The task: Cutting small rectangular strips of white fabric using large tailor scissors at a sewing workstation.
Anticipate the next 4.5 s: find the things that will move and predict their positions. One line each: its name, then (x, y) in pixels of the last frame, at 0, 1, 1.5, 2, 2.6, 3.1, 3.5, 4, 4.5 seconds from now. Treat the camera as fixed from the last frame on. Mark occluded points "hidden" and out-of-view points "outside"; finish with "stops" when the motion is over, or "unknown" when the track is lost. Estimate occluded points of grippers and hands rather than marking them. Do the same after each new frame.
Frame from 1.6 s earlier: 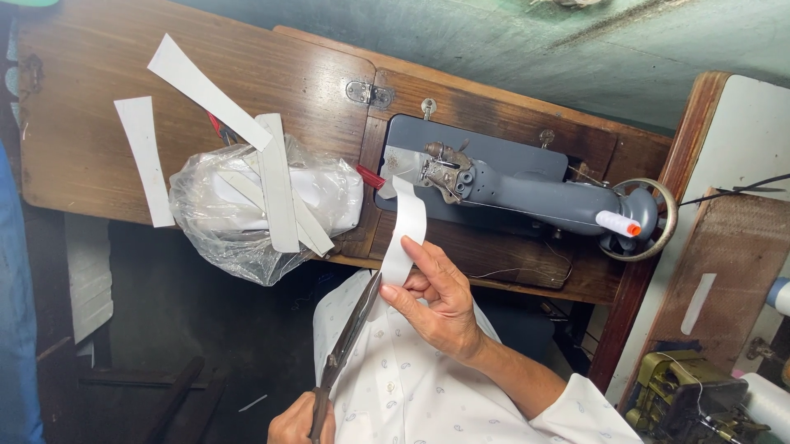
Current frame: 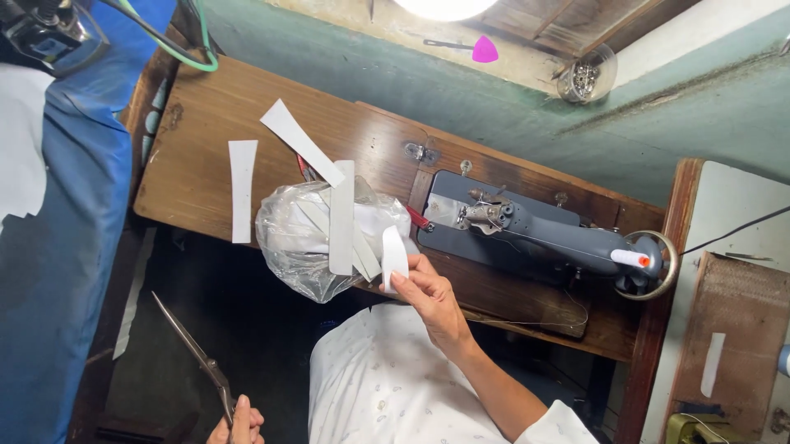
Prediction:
long white fabric strip: (394, 257) hidden hidden hidden (182, 243) (179, 243) (158, 257) (221, 221) (235, 227)

